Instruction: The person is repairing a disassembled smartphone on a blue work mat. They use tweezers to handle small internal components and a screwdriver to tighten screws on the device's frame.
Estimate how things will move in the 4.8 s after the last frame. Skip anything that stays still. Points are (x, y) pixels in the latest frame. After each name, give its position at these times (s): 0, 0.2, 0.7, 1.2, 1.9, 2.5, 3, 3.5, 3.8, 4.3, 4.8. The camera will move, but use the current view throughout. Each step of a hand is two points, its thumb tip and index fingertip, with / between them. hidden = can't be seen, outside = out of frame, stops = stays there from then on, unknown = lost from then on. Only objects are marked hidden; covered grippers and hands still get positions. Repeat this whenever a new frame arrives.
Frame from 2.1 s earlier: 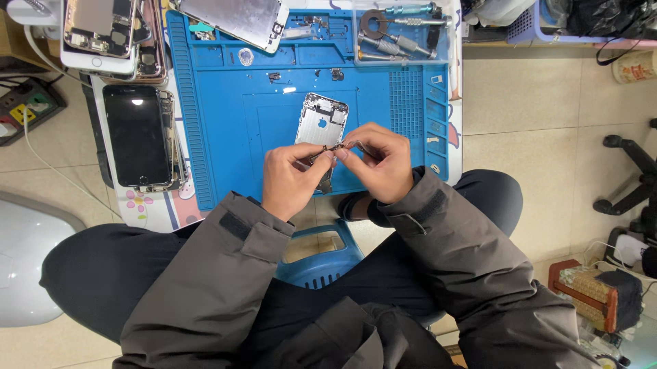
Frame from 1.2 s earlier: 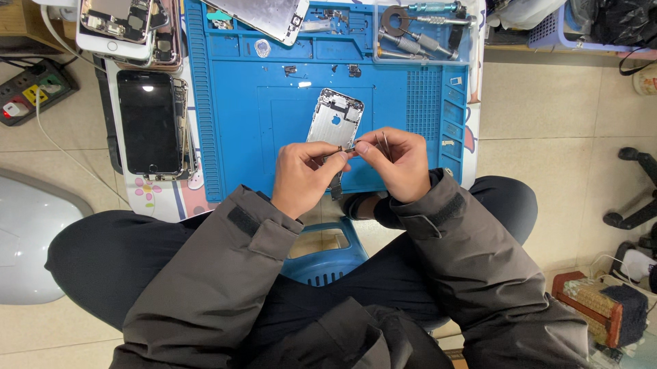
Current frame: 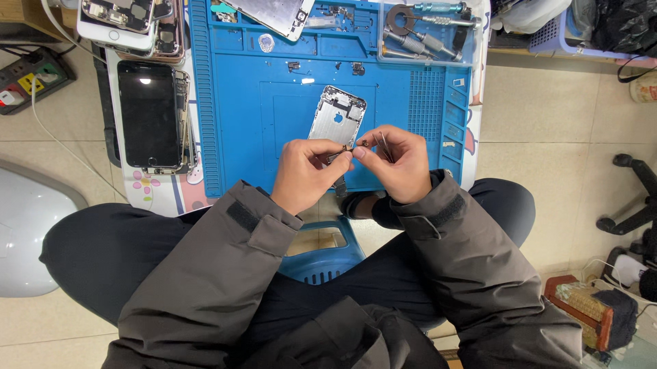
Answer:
metal tweezers: (387, 147) (387, 147) (384, 152) (386, 153) (389, 149) (387, 150) (388, 149) (386, 147) (389, 139) (425, 95) (409, 107)
left hand: (353, 158)/(356, 152) (352, 155)/(355, 150) (347, 156)/(348, 145) (348, 157)/(352, 147) (353, 152)/(358, 141) (352, 150)/(358, 142) (349, 151)/(352, 144) (348, 153)/(353, 148) (351, 149)/(357, 144) (343, 145)/(351, 140) (332, 130)/(339, 115)
right hand: (355, 147)/(358, 144) (356, 146)/(359, 145) (355, 147)/(356, 148) (358, 147)/(359, 147) (359, 141)/(360, 140) (359, 142)/(361, 141) (361, 142)/(360, 142) (361, 139)/(358, 145) (369, 131)/(363, 141) (431, 105)/(413, 96) (412, 115)/(415, 102)

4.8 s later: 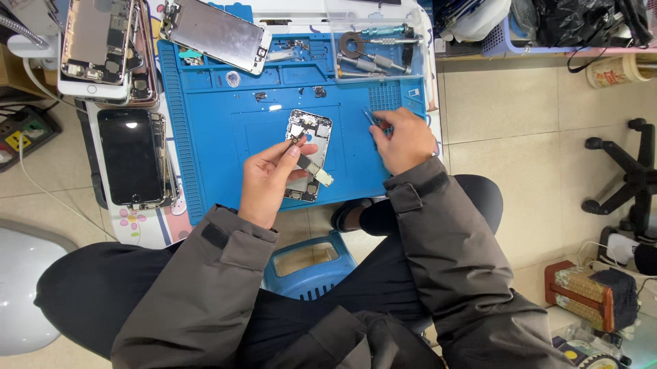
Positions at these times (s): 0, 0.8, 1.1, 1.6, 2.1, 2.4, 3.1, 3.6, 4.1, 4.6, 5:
phone logic board: (308, 163) (318, 155) (337, 139) (340, 130) (333, 133) (325, 146) stops
left hand: (299, 149)/(304, 135) (319, 172)/(310, 141) (319, 163)/(319, 136) (308, 148)/(304, 123) (307, 146)/(302, 121) (306, 146)/(300, 126) (312, 167)/(302, 128) (311, 186)/(299, 154) (313, 186)/(304, 160) (299, 128)/(296, 114) (300, 127)/(299, 123)
right hand: (376, 127)/(377, 115) (319, 171)/(315, 153) (340, 149)/(335, 130) (343, 135)/(351, 107) (338, 134)/(343, 114) (333, 137)/(335, 119) (330, 137)/(328, 120) (328, 138)/(325, 120) (321, 140)/(323, 123) stops

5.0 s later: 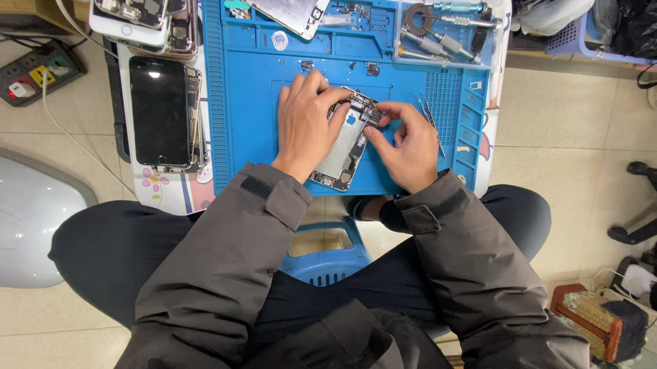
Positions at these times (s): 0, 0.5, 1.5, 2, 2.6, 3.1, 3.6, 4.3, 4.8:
left hand: (347, 104)/(347, 100) (350, 104)/(348, 106) (348, 113)/(345, 106) (348, 114)/(344, 102) (347, 114)/(346, 102) (348, 113)/(342, 99) (346, 114)/(341, 104) (342, 125)/(339, 109) (337, 159)/(338, 136)
right hand: (371, 126)/(380, 103) (372, 120)/(379, 105) (363, 125)/(370, 109) (360, 130)/(369, 110) (360, 130)/(369, 109) (352, 138)/(363, 112) (352, 142)/(363, 116) (351, 145)/(362, 115) (386, 152)/(382, 134)

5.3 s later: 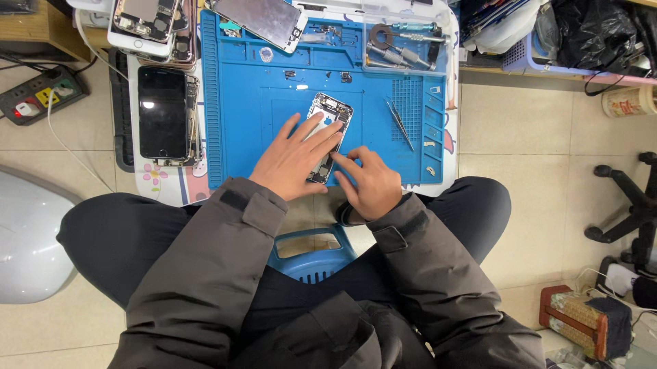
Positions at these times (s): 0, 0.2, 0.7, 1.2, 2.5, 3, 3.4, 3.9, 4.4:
left hand: (327, 187)/(340, 135) (326, 187)/(338, 140) (325, 185)/(336, 142) (326, 184)/(337, 141) (336, 170)/(338, 136) (338, 169)/(338, 136) (338, 169)/(337, 135) (318, 171)/(313, 134) (320, 180)/(314, 152)
right hand: (337, 171)/(332, 157) (336, 173)/(332, 157) (325, 176)/(331, 158) (325, 175)/(331, 158) (412, 152)/(399, 161) unknown

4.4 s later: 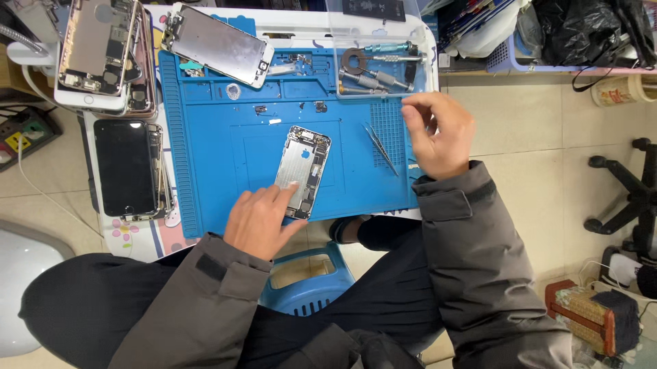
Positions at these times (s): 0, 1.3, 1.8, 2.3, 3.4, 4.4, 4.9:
silver precision screwdriver: (388, 80) (428, 115) (390, 130) (373, 131) (374, 132) (354, 154) (354, 154)
left hand: (302, 217)/(294, 188) (297, 207)/(285, 210) (296, 210)/(289, 211) (296, 214)/(293, 211) (307, 177)/(305, 174) (315, 173)/(316, 169) (315, 173)/(319, 169)
right hand: (404, 103)/(403, 104) (417, 109)/(420, 106) (379, 132)/(382, 131) (360, 130)/(362, 129) (361, 132)/(361, 130) (345, 155)/(339, 153) (346, 158)/(340, 155)

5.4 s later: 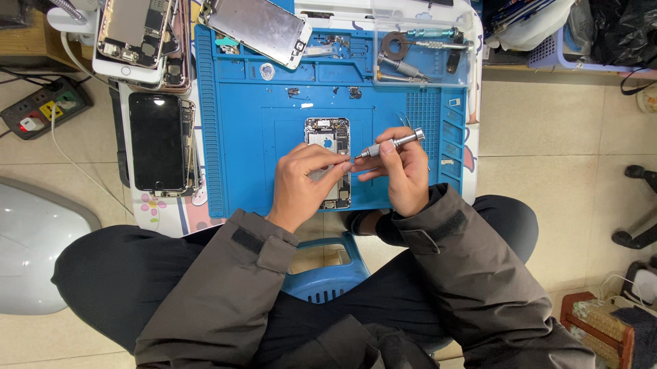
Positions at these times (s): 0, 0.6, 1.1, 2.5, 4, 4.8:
silver precision screwdriver: (392, 144) (393, 147) (393, 147) (401, 143) (383, 168) (383, 163)
left hand: (346, 160)/(351, 157) (350, 161)/(353, 156) (347, 161)/(352, 158) (335, 159)/(329, 164) (329, 159)/(342, 163) (336, 165)/(338, 156)
right hand: (386, 145)/(378, 143) (386, 147)/(378, 144) (390, 147)/(382, 143) (394, 143)/(387, 141) (371, 169)/(372, 162) (371, 166)/(371, 159)

